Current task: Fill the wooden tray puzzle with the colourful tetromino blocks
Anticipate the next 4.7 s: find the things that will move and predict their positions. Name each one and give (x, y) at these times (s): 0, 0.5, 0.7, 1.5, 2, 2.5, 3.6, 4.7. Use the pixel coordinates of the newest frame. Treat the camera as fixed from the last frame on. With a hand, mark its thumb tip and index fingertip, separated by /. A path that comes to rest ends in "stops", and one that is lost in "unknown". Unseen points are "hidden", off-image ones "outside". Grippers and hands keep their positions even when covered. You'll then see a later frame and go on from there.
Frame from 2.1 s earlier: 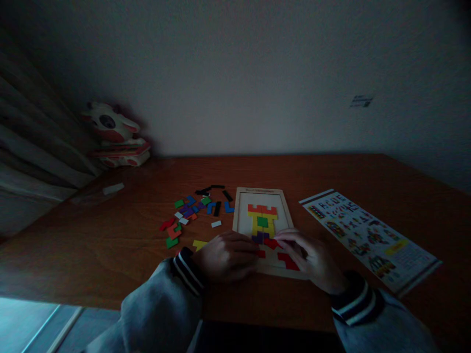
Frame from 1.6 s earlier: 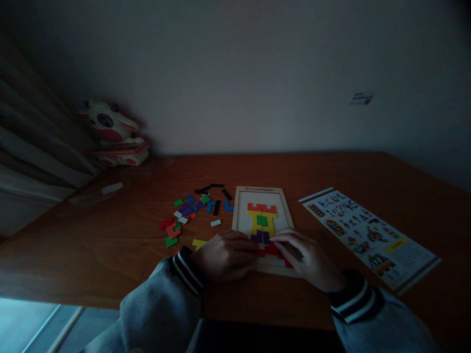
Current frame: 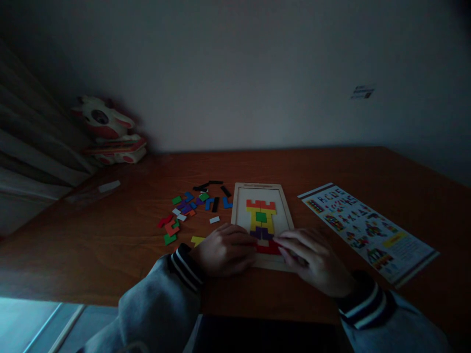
purple tetromino block: (265, 233) (264, 234) (264, 233) (263, 233) (264, 234) (299, 222) (302, 225) hidden
left hand: (253, 262)/(259, 253) (254, 254)/(260, 239) (254, 252)/(261, 238) (255, 258)/(267, 245) (255, 257)/(264, 246) (249, 237)/(251, 232) (259, 238)/(257, 232) (252, 214)/(254, 210)
right hand: (284, 250)/(273, 242) (271, 233)/(273, 227) (266, 232)/(271, 224) (267, 240)/(260, 229) (265, 234)/(260, 230) (304, 218)/(301, 217) (306, 221)/(302, 223) (274, 218)/(265, 209)

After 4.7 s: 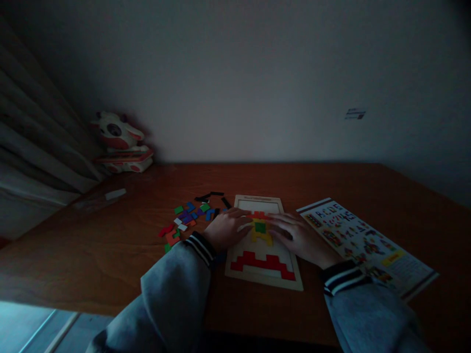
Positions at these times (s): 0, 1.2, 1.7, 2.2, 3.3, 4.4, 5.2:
orange, yellow and green block cluster: (260, 227) (260, 235) stops
left hand: (251, 227)/(253, 223) (254, 245)/(258, 233) (253, 246)/(258, 234) (253, 247)/(259, 235) (253, 248)/(259, 236) (180, 221)/(181, 219) (175, 254)/(182, 241)
right hand: (272, 232)/(264, 222) (270, 242)/(260, 234) (271, 243)/(259, 232) (271, 243)/(260, 235) (271, 244)/(261, 234) (285, 231)/(280, 225) (286, 230)/(282, 226)

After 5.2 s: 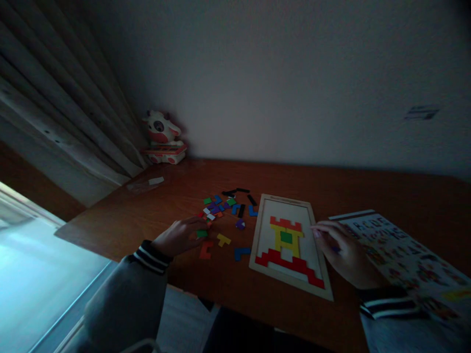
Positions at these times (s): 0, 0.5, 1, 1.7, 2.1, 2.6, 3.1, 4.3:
green square block: (202, 234) (246, 242) (287, 255) stops
black bar block: (241, 211) (241, 211) (241, 211) (241, 211) (241, 211) (241, 211) (242, 209) (290, 271)
left hand: (206, 237)/(212, 228) (247, 245)/(251, 242) (293, 263)/(294, 259) (287, 267)/(292, 265) (237, 228)/(245, 226) (235, 216)/(240, 213) (244, 215)/(249, 205) (285, 278)/(288, 271)
right hand: (318, 234)/(312, 230) (317, 233)/(311, 228) (318, 232)/(311, 229) (319, 232)/(312, 229) (318, 232)/(312, 228) (318, 232)/(313, 228) (319, 231)/(313, 228) (320, 244)/(314, 240)

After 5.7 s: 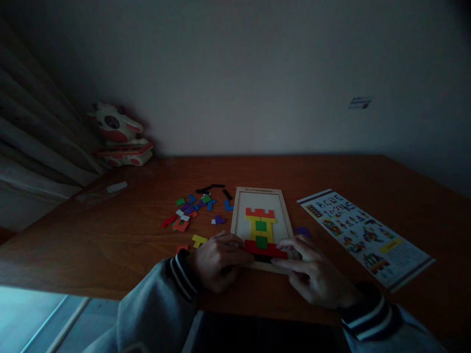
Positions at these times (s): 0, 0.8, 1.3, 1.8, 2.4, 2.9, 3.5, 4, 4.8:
left hand: (236, 268)/(256, 263) (235, 268)/(251, 264) (235, 266)/(254, 262) (235, 263)/(249, 260) (229, 266)/(243, 267) stops
right hand: (293, 269)/(272, 263) (294, 264)/(275, 254) (280, 271)/(271, 264) (284, 266)/(290, 276) (282, 268)/(274, 264) (282, 268)/(275, 266) (282, 268)/(275, 266) (280, 271)/(268, 262) (280, 272)/(268, 262)

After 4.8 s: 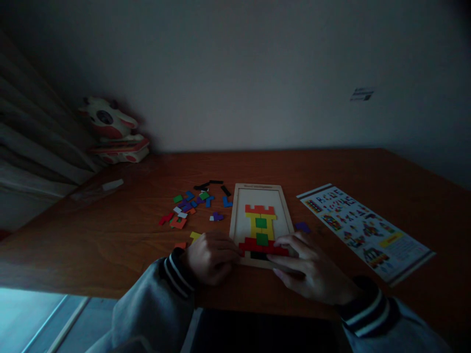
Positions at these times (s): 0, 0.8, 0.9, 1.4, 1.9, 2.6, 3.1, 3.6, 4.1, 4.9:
left hand: (230, 261)/(242, 264) (232, 269)/(252, 266) (232, 270)/(251, 267) (234, 264)/(253, 258) (237, 266)/(257, 259) (228, 240)/(241, 232) (239, 249)/(242, 239) (238, 258)/(243, 241) (239, 256)/(241, 250) (232, 250)/(238, 247)
right hand: (279, 268)/(267, 258) (274, 268)/(262, 249) (274, 270)/(261, 250) (277, 263)/(267, 250) (277, 263)/(267, 253) (288, 245)/(284, 238) (283, 257)/(281, 244) (286, 263)/(282, 246) (289, 264)/(283, 252) (299, 265)/(294, 256)

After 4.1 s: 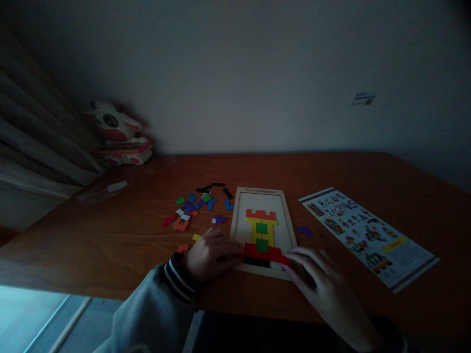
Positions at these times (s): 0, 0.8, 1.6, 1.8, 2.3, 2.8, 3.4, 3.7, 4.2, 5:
red Z-shaped block: (288, 261) (292, 260) (310, 252) stops
red Z-shaped block: (238, 254) hidden hidden hidden hidden hidden (187, 236) stops
black bar block: (227, 193) (227, 193) (227, 193) (227, 192) (227, 193) (231, 193) (297, 252) (286, 266) (282, 269) (270, 266)
left hand: (241, 259)/(243, 253) (234, 253)/(240, 249) (226, 199)/(226, 194) (234, 196)/(228, 189) (233, 199)/(228, 188) (237, 199)/(231, 185) (280, 295)/(277, 260) (264, 318)/(266, 279) (252, 293)/(261, 277) (260, 307)/(262, 272)
right hand: (291, 267)/(285, 256) (301, 269)/(296, 260) (311, 251)/(311, 242) (313, 251)/(312, 241) (318, 251)/(315, 242) (319, 252)/(317, 242) (298, 254)/(289, 248) (288, 266)/(284, 264) (287, 278)/(278, 272) (285, 286)/(271, 264)

